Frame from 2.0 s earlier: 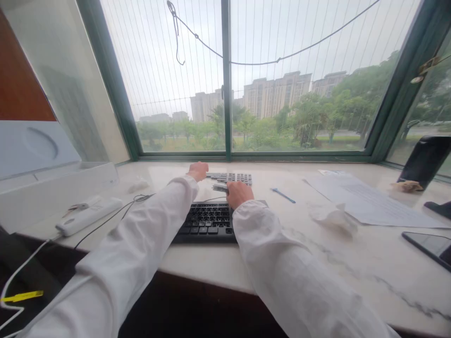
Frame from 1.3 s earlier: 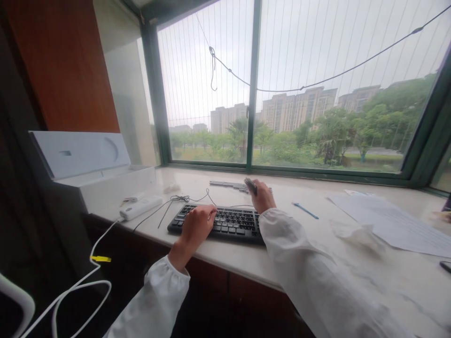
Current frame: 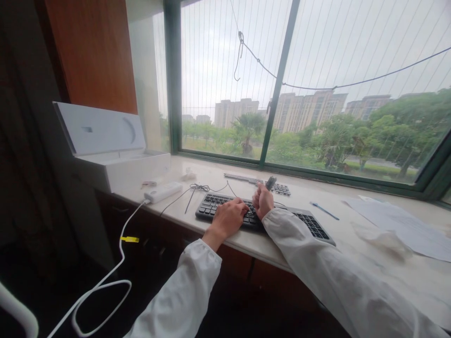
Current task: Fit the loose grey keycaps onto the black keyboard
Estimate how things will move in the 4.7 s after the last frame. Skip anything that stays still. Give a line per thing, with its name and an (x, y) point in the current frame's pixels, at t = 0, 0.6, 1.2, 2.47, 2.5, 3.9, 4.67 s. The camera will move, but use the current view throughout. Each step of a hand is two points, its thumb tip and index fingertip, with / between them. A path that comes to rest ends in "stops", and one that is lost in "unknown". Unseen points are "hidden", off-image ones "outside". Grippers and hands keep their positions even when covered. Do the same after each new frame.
dark grey hand tool: (269, 186) (263, 186) (255, 189) (251, 193) (251, 192) (263, 187) (252, 195)
left hand: (247, 209)/(249, 212) (247, 211)/(247, 211) (251, 212)/(245, 210) (249, 212)/(244, 210) (249, 212)/(244, 210) (249, 210)/(249, 208) (248, 203)/(247, 199)
right hand: (257, 182)/(263, 194) (250, 183)/(258, 196) (242, 188)/(249, 201) (241, 191)/(250, 203) (241, 191)/(250, 203) (262, 190)/(264, 196) (247, 203)/(252, 207)

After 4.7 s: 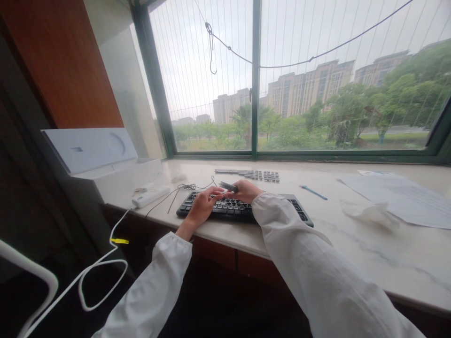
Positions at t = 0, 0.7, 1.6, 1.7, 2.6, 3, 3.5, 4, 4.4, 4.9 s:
dark grey hand tool: (229, 187) hidden (233, 184) (232, 183) (229, 186) (230, 185) (236, 179) (236, 180) (238, 178) (257, 179)
small grey keycap: hidden hidden (210, 209) (206, 205) (210, 198) (213, 200) (219, 190) (222, 189) (222, 188) (230, 170)
left hand: (223, 195)/(224, 192) (221, 194)/(221, 196) (220, 210)/(222, 207) (217, 204)/(221, 203) (220, 195)/(221, 193) (224, 198)/(222, 194) (222, 190)/(226, 187) (229, 191)/(229, 183) (228, 189)/(228, 185) (231, 172)/(232, 169)

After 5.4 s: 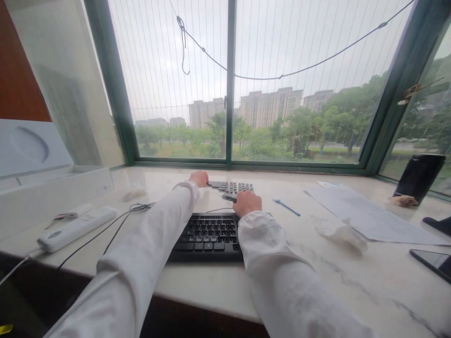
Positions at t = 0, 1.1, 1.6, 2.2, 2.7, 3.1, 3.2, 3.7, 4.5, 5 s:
dark grey hand tool: hidden (228, 198) (222, 194) (229, 190) (223, 193) (222, 193) (222, 193) (225, 192) (203, 199) (207, 196)
left hand: (207, 188)/(208, 184) (209, 188)/(210, 183) (206, 184)/(207, 182) (204, 227)/(201, 218) (199, 224)/(196, 217) (199, 224)/(196, 218) (198, 223)/(195, 217) (175, 227)/(177, 224) (183, 239)/(191, 232) (183, 240)/(191, 233)

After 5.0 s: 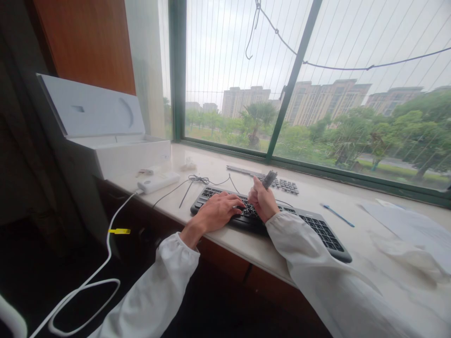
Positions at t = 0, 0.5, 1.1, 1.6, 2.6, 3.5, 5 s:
dark grey hand tool: (268, 181) (253, 185) (256, 185) (261, 187) (250, 189) (259, 190) (261, 192)
small grey keycap: hidden hidden hidden hidden (237, 194) (240, 194) (249, 172)
left hand: (242, 212)/(246, 209) (243, 211)/(244, 209) (247, 210)/(243, 208) (246, 208)/(242, 207) (244, 199)/(239, 190) (243, 195)/(240, 191) (249, 175)/(248, 173)
right hand: (253, 175)/(260, 191) (240, 182)/(246, 196) (242, 183)/(248, 197) (249, 179)/(252, 195) (241, 194)/(246, 202) (267, 196)/(267, 195) (268, 198)/(267, 195)

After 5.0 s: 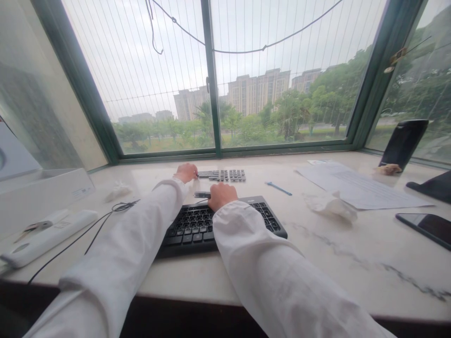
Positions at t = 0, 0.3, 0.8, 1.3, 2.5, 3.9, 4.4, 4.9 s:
dark grey hand tool: (204, 195) (203, 196) (203, 196) (204, 193) (184, 183) (155, 203) (199, 176) (182, 195)
left hand: (197, 179)/(197, 176) (197, 178)/(196, 175) (196, 177)/(196, 174) (187, 176)/(187, 173) (156, 232)/(171, 226) (166, 232)/(171, 223) (164, 232)/(169, 228) (149, 226)/(157, 219)
right hand: (212, 199)/(213, 195) (212, 199)/(212, 195) (212, 199)/(212, 195) (212, 198)/(214, 195) (167, 181)/(176, 197) (133, 208)/(156, 219) (180, 174)/(187, 193) (180, 197)/(186, 202)

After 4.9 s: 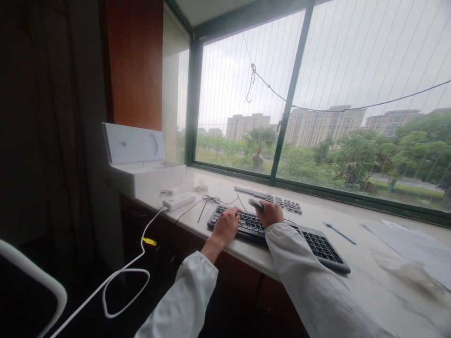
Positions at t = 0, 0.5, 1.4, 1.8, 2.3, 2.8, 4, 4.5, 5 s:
dark grey hand tool: (256, 205) (260, 220) (252, 229) stops
left hand: (238, 216)/(243, 214) (234, 213)/(241, 212) (244, 219)/(244, 208) (246, 223)/(244, 208) (246, 221)/(245, 209) (246, 221)/(246, 204) (246, 221)/(246, 212) stops
right hand: (256, 205)/(257, 210) (263, 218)/(262, 217) (261, 229)/(250, 222) (259, 227)/(249, 221) (258, 227)/(249, 222) (256, 225)/(245, 219) (256, 224)/(250, 221) (254, 226)/(247, 221) (253, 227)/(248, 222)

